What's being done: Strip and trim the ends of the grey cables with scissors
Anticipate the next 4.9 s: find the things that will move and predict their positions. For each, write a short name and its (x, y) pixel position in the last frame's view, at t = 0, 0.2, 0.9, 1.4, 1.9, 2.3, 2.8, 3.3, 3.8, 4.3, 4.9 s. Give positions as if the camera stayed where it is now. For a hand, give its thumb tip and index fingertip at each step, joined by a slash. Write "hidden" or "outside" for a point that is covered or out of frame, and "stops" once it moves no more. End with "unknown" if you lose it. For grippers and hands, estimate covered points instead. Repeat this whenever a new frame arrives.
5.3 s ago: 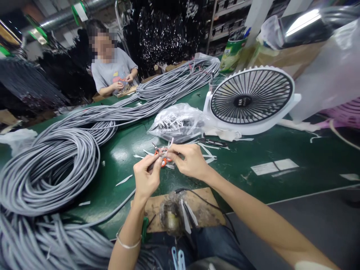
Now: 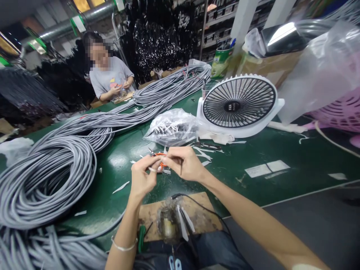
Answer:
grey cable: (153, 164) (155, 165) (151, 166) (152, 166) (147, 165) (148, 165) (149, 165) (146, 165) (147, 172) (149, 169) (143, 162)
thin dark pick tool: (175, 158) (176, 152) (176, 156) (175, 150) (173, 158) (169, 164) (170, 165) (169, 164) (168, 162) (168, 156) (171, 163)
left hand: (160, 161)/(166, 161) (162, 164)/(167, 163) (157, 160)/(161, 161) (157, 161)/(159, 157) (151, 158)/(155, 161) (150, 159)/(155, 164) (152, 158)/(157, 164) (150, 157)/(154, 162) (155, 161)/(160, 174) (155, 161)/(159, 171) (146, 158)/(150, 158)
right hand: (161, 157)/(170, 166) (160, 150)/(171, 162) (160, 154)/(161, 160) (160, 153)/(163, 160) (159, 155)/(157, 154) (158, 158)/(159, 171) (160, 158)/(163, 171) (158, 154)/(157, 165) (157, 160)/(156, 165) (155, 165)/(162, 168) (158, 163)/(160, 171)

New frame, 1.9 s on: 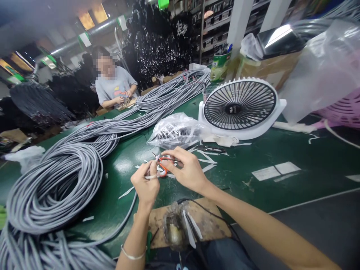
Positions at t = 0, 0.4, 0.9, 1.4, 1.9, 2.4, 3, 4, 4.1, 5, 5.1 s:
grey cable: (151, 170) (152, 170) (154, 170) (150, 170) (152, 177) (154, 173) (147, 167) (149, 165) (149, 166) (141, 161) (143, 162)
thin dark pick tool: (176, 163) (173, 168) (173, 170) (174, 167) (174, 165) (170, 161) (175, 167) (166, 172) (165, 172) (166, 183) (166, 184)
left hand: (155, 163)/(159, 166) (154, 164)/(159, 169) (156, 163)/(161, 168) (154, 162)/(158, 167) (159, 166)/(164, 179) (159, 165)/(164, 176) (150, 163)/(154, 163) (153, 161)/(156, 160) (153, 161)/(156, 160) (145, 158)/(146, 153) (145, 160)/(147, 154)
right hand: (162, 160)/(160, 159) (162, 163)/(164, 176) (164, 163)/(167, 176) (161, 159)/(161, 169) (161, 164)/(160, 170) (159, 169)/(166, 172) (162, 168)/(164, 176) (157, 178)/(165, 185) (156, 179)/(164, 186) (164, 178)/(171, 180) (161, 175)/(165, 174)

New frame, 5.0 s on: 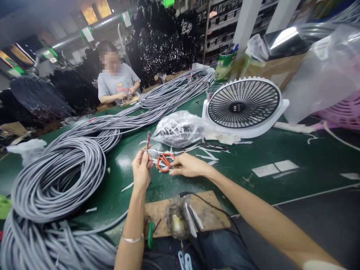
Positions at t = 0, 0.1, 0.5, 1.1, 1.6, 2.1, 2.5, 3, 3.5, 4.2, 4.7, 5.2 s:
orange-handled scissors: (164, 161) (163, 161) (166, 164) (172, 170) (176, 164) (183, 149) (184, 148) (181, 150) (172, 164) (173, 167) (179, 155) (187, 150)
grey cable: (146, 154) (148, 154) (141, 162) (146, 166) (155, 170) (159, 159) (158, 160) (157, 162) (152, 164) (152, 162) (160, 162) (164, 165)
left hand: (151, 150)/(151, 146) (151, 152)/(152, 147) (150, 159)/(144, 160) (148, 163)/(152, 173) (158, 164)/(162, 167) (162, 157)/(163, 169) (160, 152)/(162, 160) (159, 152)/(158, 155) (155, 159)/(158, 163) (156, 159)/(152, 154) (161, 151)/(160, 157) (169, 158)/(169, 158)
right hand: (168, 171)/(174, 173) (164, 169)/(168, 168) (168, 166)/(168, 164) (156, 179)/(165, 170) (160, 166)/(179, 166) (167, 155)/(176, 154) (166, 152)/(177, 152) (165, 152)/(174, 154) (161, 162)/(170, 163) (164, 161)/(174, 169) (166, 157)/(175, 159) (169, 152)/(180, 151)

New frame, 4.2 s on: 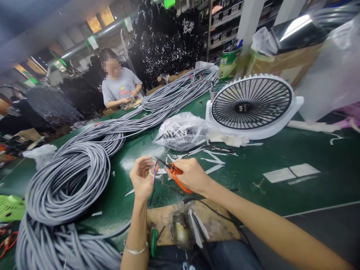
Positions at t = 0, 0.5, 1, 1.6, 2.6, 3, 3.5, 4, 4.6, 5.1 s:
orange-handled scissors: (175, 174) (180, 162) (187, 157) (190, 153) (175, 183) (173, 182) (174, 179) (173, 190) (172, 190) (173, 195)
grey cable: (153, 169) (162, 168) (166, 172) (159, 183) hidden hidden hidden hidden hidden hidden
coil of grey cables: (67, 182) (67, 182) (67, 182) (67, 182) (67, 182) (67, 182) (69, 195) (69, 206) (64, 214) (64, 220)
left hand: (158, 165)/(153, 161) (162, 158)/(162, 163) (170, 165)/(172, 164) (161, 164)/(164, 169) (102, 202)/(91, 187) (94, 186)/(85, 170) (96, 203)/(87, 189) (91, 229)/(78, 207) (71, 239)/(82, 229) (87, 236)/(94, 227)
right hand: (166, 167)/(176, 175) (168, 164)/(177, 166) (170, 159)/(182, 158) (173, 153)/(185, 153) (177, 181)/(177, 183) (174, 180)/(175, 183) (173, 176)/(177, 180) (170, 187)/(175, 190) (170, 186)/(173, 191) (170, 194)/(175, 193)

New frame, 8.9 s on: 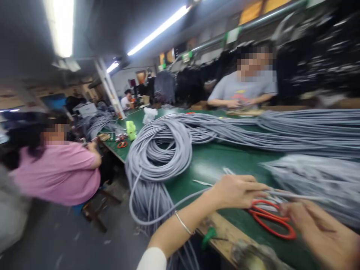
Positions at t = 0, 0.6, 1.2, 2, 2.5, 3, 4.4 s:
grey cable: (217, 188) (301, 199) (311, 199) (292, 190) (293, 193) (293, 194) (291, 186)
left hand: (264, 194)/(270, 191) (316, 198)/(327, 201) (326, 202)/(329, 202) (311, 192)/(315, 188) (315, 197)/(319, 199) (316, 198)/(317, 200) (304, 187)/(301, 190)

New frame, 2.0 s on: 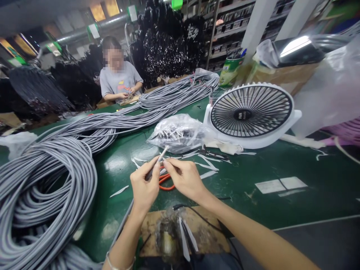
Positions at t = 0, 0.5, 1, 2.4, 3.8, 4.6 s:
left hand: (158, 164)/(161, 157) (162, 165)/(166, 162) (162, 166)/(165, 164) (157, 160)/(160, 161) (161, 162)/(163, 163) (155, 161)/(159, 167)
right hand: (164, 162)/(162, 172) (167, 165)/(165, 171) (166, 165)/(163, 172) (167, 166)/(166, 175) (166, 159)/(169, 173) (168, 157)/(170, 164)

